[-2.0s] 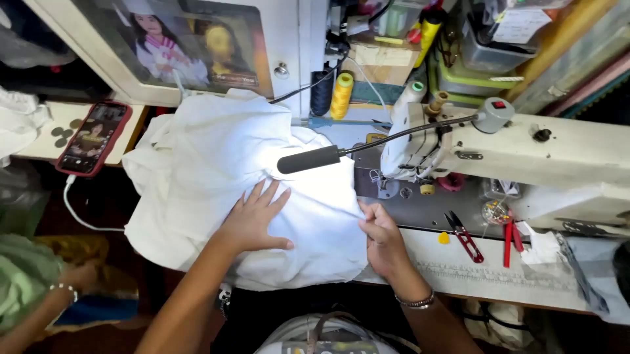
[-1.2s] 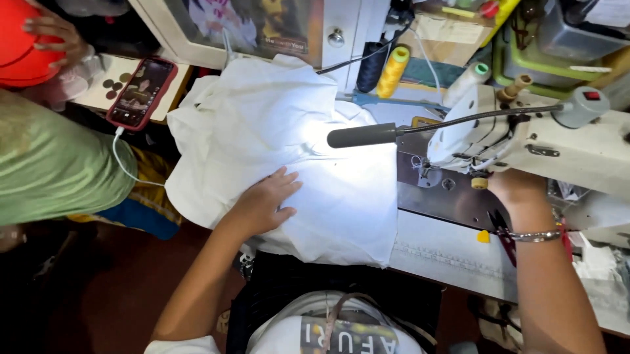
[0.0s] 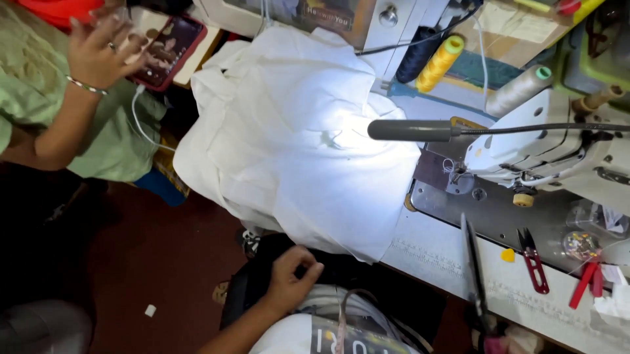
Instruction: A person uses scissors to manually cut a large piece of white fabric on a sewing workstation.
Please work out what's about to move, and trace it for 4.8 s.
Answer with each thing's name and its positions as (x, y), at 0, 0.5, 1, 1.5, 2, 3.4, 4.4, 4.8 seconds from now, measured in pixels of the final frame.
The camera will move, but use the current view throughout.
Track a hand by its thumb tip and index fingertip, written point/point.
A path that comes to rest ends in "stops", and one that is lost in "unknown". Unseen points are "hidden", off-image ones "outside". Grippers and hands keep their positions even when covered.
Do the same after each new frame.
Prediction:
large white fabric: (300, 143) (294, 154) (297, 157) (295, 155) (294, 154) (296, 163) stops
large pink-handled scissors: (460, 272) (422, 322) (419, 331) (423, 311) (411, 312) (406, 327) (409, 326) (412, 327)
left hand: (319, 262)/(313, 268) (343, 266)/(336, 247) (355, 272)/(361, 273) (365, 277)/(363, 268) (360, 277)/(355, 267) (361, 288)/(352, 259) (359, 287)/(360, 272) (363, 286)/(362, 299)

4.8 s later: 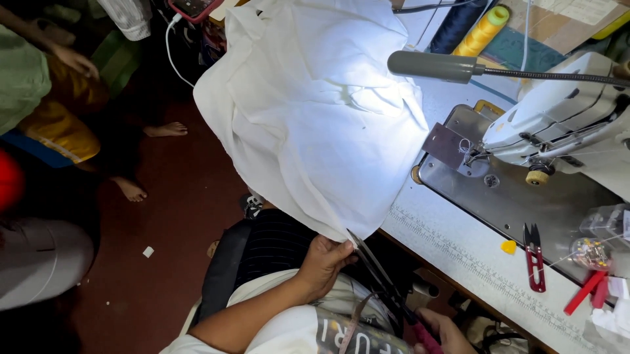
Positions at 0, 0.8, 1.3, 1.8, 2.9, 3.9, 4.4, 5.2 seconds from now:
left hand: (353, 243)/(349, 256) (352, 244)/(352, 253) (352, 246)/(352, 253) (352, 248)/(351, 256) (351, 253)/(353, 257) (352, 255)/(351, 261) (355, 257)/(353, 264) (358, 255)/(348, 265)
right hand: (406, 340)/(394, 318) (405, 336)/(401, 327) (407, 342)/(395, 321) (409, 348)/(410, 336) (402, 341)/(407, 332) stops

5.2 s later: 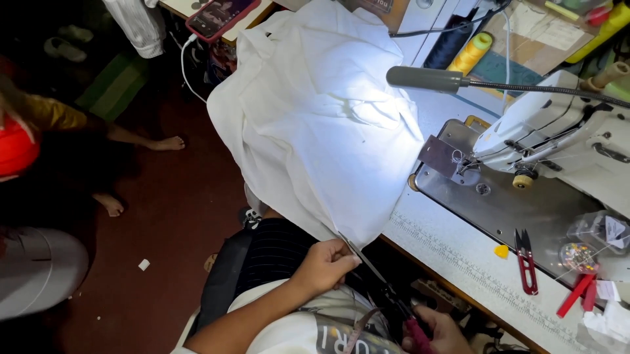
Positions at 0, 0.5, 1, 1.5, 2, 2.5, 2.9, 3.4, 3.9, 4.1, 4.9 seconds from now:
large pink-handled scissors: (388, 291) (387, 288) (385, 286) (381, 280) (379, 281) (377, 282) (375, 281) (374, 276) (370, 277) (370, 278) (366, 274)
left hand: (358, 258)/(349, 267) (347, 242)/(348, 244) (340, 243)/(346, 244) (342, 246)/(347, 250) (341, 242)/(346, 248) (340, 244)/(345, 249) (338, 245)/(345, 249) (345, 248)/(348, 255) (339, 239)/(336, 236) (336, 236)/(338, 239) (339, 243)/(359, 244)
right hand: (396, 339)/(405, 335) (397, 340)/(406, 333) (393, 337)/(398, 327) (384, 326)/(385, 317) (385, 325)/(384, 316) (384, 328)/(386, 320) (383, 327)/(393, 325) (378, 320)/(374, 306) (374, 324)/(367, 300) (375, 321)/(372, 296) (371, 320)/(368, 309)

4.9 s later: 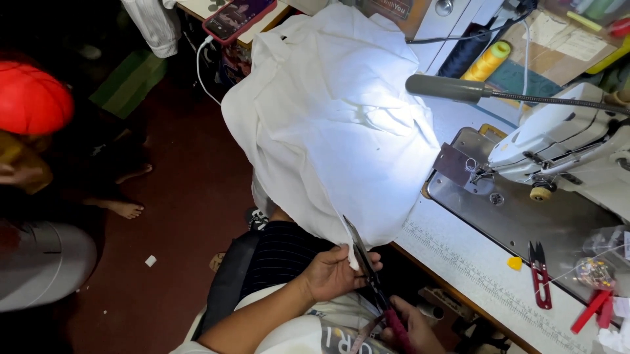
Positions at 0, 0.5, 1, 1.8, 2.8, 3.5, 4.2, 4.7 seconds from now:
left hand: (349, 249)/(369, 251) (351, 247)/(370, 245) (353, 254)/(376, 251) (359, 256)/(377, 256) (323, 244)/(314, 255) (297, 171)/(284, 166) (318, 222)/(317, 218) (335, 232)/(335, 224)
right hand: (380, 329)/(377, 317) (379, 325)/(376, 314) (379, 319)/(377, 311) (376, 315)/(382, 309) (376, 316)/(375, 305) (374, 317)/(372, 305) (375, 319)/(381, 314) (375, 323)/(380, 318)

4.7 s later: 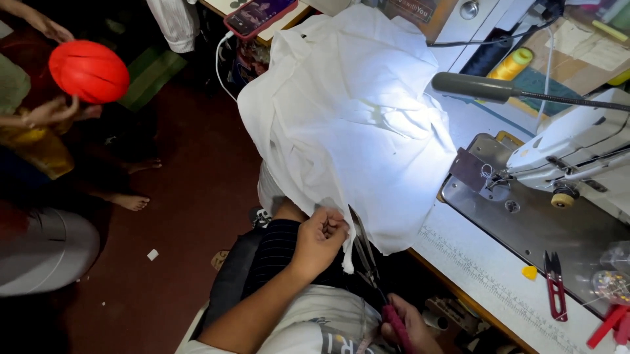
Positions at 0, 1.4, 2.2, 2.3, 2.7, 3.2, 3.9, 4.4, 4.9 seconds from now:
large pink-handled scissors: (375, 279) (373, 278) (372, 278) (371, 277) (366, 269) stops
left hand: (343, 229)/(343, 221) (342, 220)/(346, 209) (341, 221)/(345, 211) (340, 222)/(345, 212) (338, 223)/(346, 214) (332, 221)/(324, 209) (329, 214)/(332, 218) (326, 215)/(329, 219) (325, 217)/(329, 221)
right hand: (379, 323)/(384, 319) (373, 325)/(381, 320) (368, 321)/(383, 322) (369, 321)/(379, 317) (364, 306)/(368, 305) (361, 307)/(369, 304) (364, 309)/(375, 308) (367, 308)/(374, 305) (363, 309)/(377, 311)

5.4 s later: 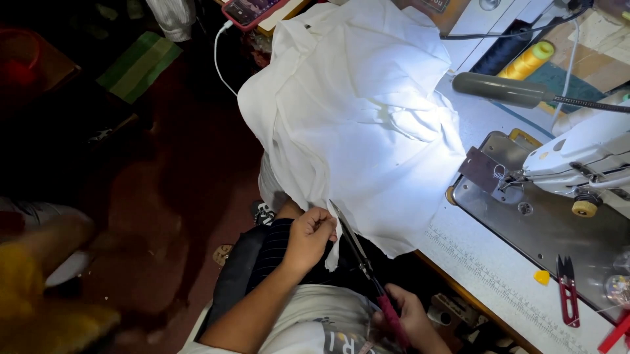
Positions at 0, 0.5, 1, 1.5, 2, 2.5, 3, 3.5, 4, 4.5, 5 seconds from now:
large white fabric: (352, 126) (353, 125) (355, 126) (355, 128) (355, 127) (354, 126) (355, 126) (355, 126) (360, 126) (369, 125) (356, 129)
large pink-handled scissors: (367, 269) (365, 266) (371, 266) (368, 263) (367, 265) (365, 263) (365, 259) (366, 256) (438, 297) (516, 243) (511, 232)
left hand: (333, 220)/(335, 228) (331, 223)/(333, 231) (329, 207)/(326, 209) (331, 205)/(332, 209) (329, 204)/(330, 211) (330, 205)/(331, 211) (335, 209)/(337, 215) (334, 207)/(335, 215) (330, 208)/(327, 214) (400, 157)/(411, 151) (422, 120)/(435, 88)
right hand: (370, 316)/(384, 312) (366, 308)/(384, 307) (374, 310)/(390, 308) (370, 310)/(385, 305) (368, 311)/(383, 305) (365, 307)/(380, 306) (364, 302)/(380, 299) (365, 302)/(383, 298) (466, 333)/(476, 341) (495, 280)/(530, 297) (502, 284)/(524, 280)

